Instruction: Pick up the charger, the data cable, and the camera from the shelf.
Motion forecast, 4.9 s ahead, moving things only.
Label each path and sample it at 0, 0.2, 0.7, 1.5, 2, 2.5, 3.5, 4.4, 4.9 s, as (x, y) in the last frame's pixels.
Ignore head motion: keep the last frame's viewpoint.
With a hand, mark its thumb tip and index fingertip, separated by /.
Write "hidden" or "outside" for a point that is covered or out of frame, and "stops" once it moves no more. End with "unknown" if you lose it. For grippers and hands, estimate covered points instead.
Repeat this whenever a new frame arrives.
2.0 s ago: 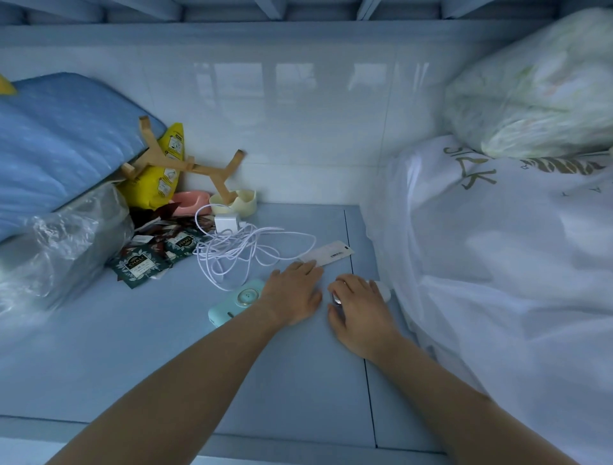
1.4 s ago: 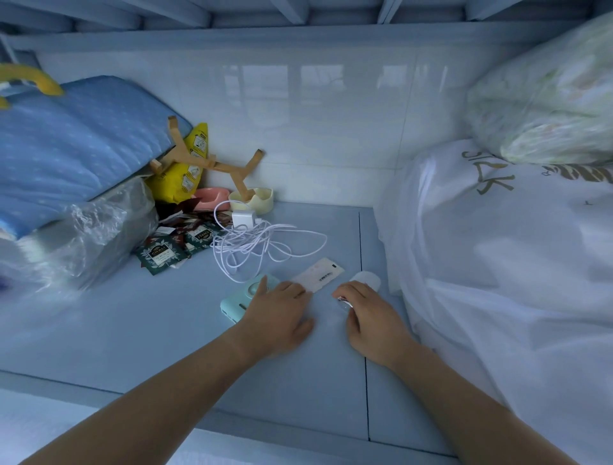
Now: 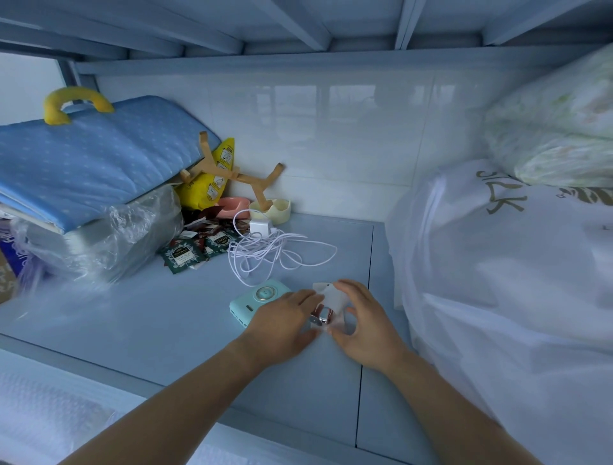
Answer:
mint green camera: (257, 302) (257, 302) (257, 302) (257, 302) (257, 302) (257, 302) (257, 302) (279, 305) (263, 307)
tangled white data cable with plug: (264, 251) (264, 251) (264, 251) (264, 251) (264, 251) (266, 255) (273, 265) (261, 269) (249, 274)
small white and silver charger: (326, 313) (326, 312) (327, 311) (311, 291) (311, 291) (311, 291) (311, 291) (316, 310) (310, 318)
flat white card package: (328, 293) (329, 293) (330, 295) (315, 323) (315, 323) (315, 323) (315, 323) (315, 294) (304, 308)
left hand: (322, 325)/(324, 289) (326, 326)/(328, 288) (334, 327)/(329, 289) (264, 260)/(268, 239) (245, 259)/(250, 224) (255, 268)/(264, 236) (258, 270)/(268, 272) (290, 316)/(282, 275) (258, 316)/(268, 280)
right hand: (327, 325)/(333, 285) (331, 327)/(340, 288) (355, 319)/(343, 289) (284, 263)/(291, 237) (259, 264)/(270, 237) (281, 270)/(276, 266) (304, 297)/(318, 263) (300, 327)/(315, 287) (316, 334)/(309, 306)

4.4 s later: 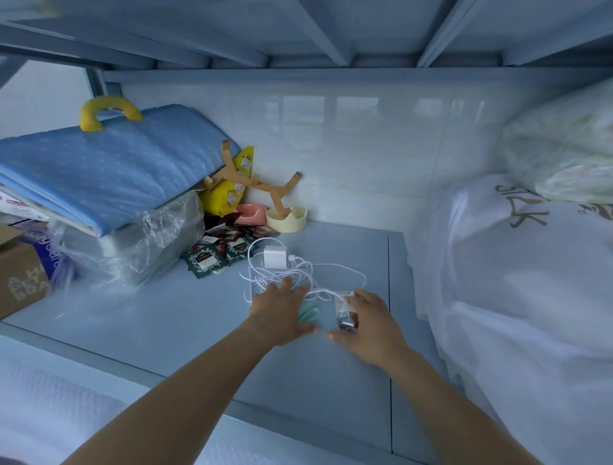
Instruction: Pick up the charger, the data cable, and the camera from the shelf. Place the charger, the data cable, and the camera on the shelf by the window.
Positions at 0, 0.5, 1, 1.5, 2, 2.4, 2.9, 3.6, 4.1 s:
mint green camera: (306, 312) (292, 313) (286, 310) (266, 321) (249, 337) (214, 372) outside hidden hidden
tangled white data cable with plug: (285, 276) (275, 280) (270, 281) (251, 292) (233, 308) (205, 338) outside hidden hidden
small white and silver charger: (346, 317) (341, 325) (335, 326) (321, 337) (300, 336) (274, 338) outside hidden hidden
flat white card package: (343, 302) (333, 315) (327, 317) (315, 330) (297, 333) (261, 334) outside hidden hidden
left hand: (315, 323)/(307, 282) (284, 322)/(294, 287) (278, 319)/(286, 286) (247, 330)/(265, 297) (228, 349)/(249, 311) (192, 386)/(215, 334) outside unknown
right hand: (326, 333)/(339, 295) (344, 341)/(335, 313) (339, 341)/(330, 312) (326, 344)/(313, 319) (319, 349)/(291, 324) (288, 346)/(258, 321) outside unknown

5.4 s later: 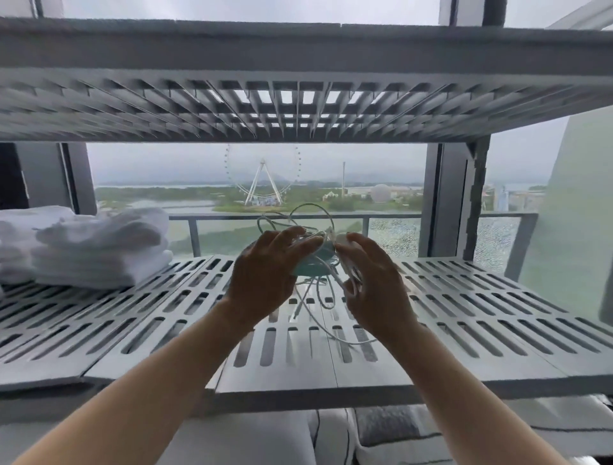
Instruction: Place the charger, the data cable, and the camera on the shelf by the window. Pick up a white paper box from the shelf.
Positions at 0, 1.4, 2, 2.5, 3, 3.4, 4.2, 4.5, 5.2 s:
mint green camera: (312, 262) (278, 308) (278, 306) (274, 303) (263, 309) (252, 314) hidden hidden hidden
tangled white data cable with plug: (311, 251) (276, 283) (272, 282) (271, 281) (260, 285) (260, 285) hidden hidden hidden
small white and silver charger: (343, 244) (316, 307) (322, 303) (318, 308) (323, 303) (323, 303) hidden hidden hidden
flat white card package: (332, 240) hidden (303, 295) (300, 293) (302, 301) (302, 301) hidden hidden hidden
left hand: (291, 268)/(317, 239) (297, 328)/(292, 282) (283, 315)/(292, 286) (277, 313)/(290, 282) (294, 304)/(295, 282) (342, 310)/(340, 288) unknown
right hand: (354, 284)/(336, 244) (305, 315)/(297, 292) (314, 308)/(305, 294) (318, 314)/(301, 301) (308, 307)/(307, 288) (362, 316)/(362, 297) unknown

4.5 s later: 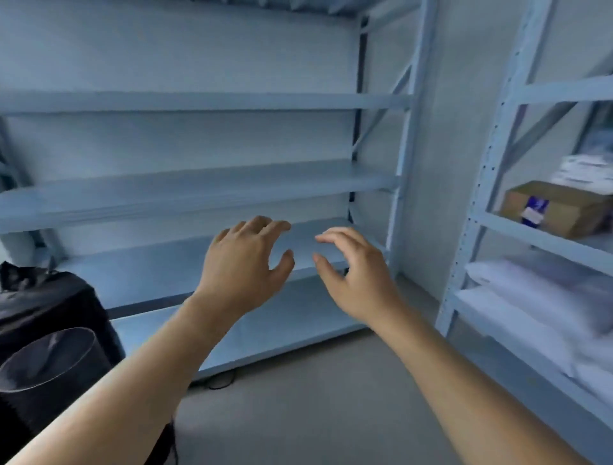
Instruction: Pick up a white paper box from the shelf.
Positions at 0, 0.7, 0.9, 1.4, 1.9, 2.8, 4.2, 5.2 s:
left hand: (291, 249)/(288, 224) outside outside outside unknown
right hand: (314, 254)/(316, 240) outside outside outside unknown

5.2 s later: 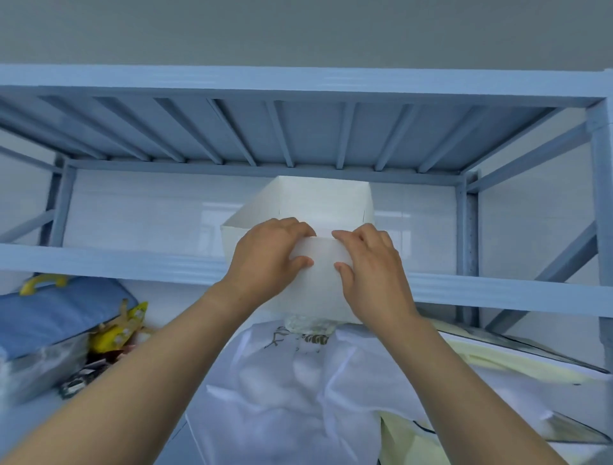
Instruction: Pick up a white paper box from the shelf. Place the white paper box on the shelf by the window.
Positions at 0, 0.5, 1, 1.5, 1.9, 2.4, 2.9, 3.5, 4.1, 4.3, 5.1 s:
white paper box: (306, 244) (190, 287) hidden hidden hidden hidden hidden hidden hidden hidden hidden
left hand: (313, 253)/(313, 230) (193, 316)/(193, 290) unknown
right hand: (340, 259)/(336, 229) (240, 314)/(231, 290) outside unknown

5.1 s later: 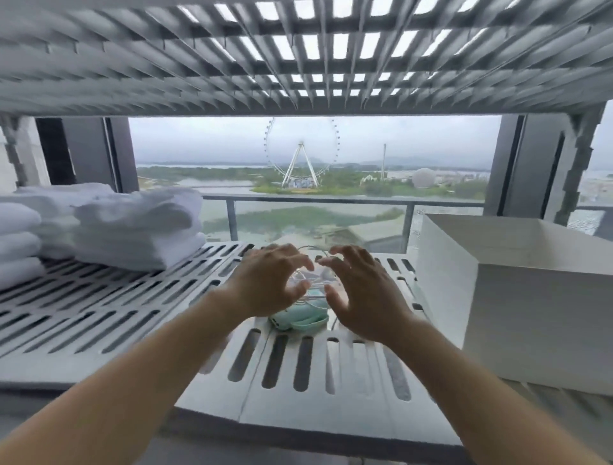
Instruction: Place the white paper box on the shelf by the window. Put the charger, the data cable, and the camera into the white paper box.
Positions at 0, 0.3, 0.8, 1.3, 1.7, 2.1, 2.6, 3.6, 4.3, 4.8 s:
small white and silver charger: (366, 311) (366, 311) (366, 311) (371, 306) (370, 288) (385, 241) (528, 207) (554, 256) hidden hidden
left hand: (312, 280)/(316, 266) (321, 280)/(325, 267) (335, 289)/(335, 281) (334, 284)/(338, 277) (345, 284)/(349, 278) (357, 282)/(356, 273) (482, 227)/(477, 224) (523, 258)/(520, 255) (513, 228)/(516, 226) (373, 265)/(376, 256)
right hand: (325, 287)/(323, 260) (335, 263)/(329, 256) (342, 284)/(339, 277) (350, 315)/(356, 290) (360, 288)/(358, 278) (371, 244)/(373, 228) (510, 211)/(513, 197) (547, 262)/(543, 252) (526, 254)/(530, 243) (389, 217)/(386, 202)

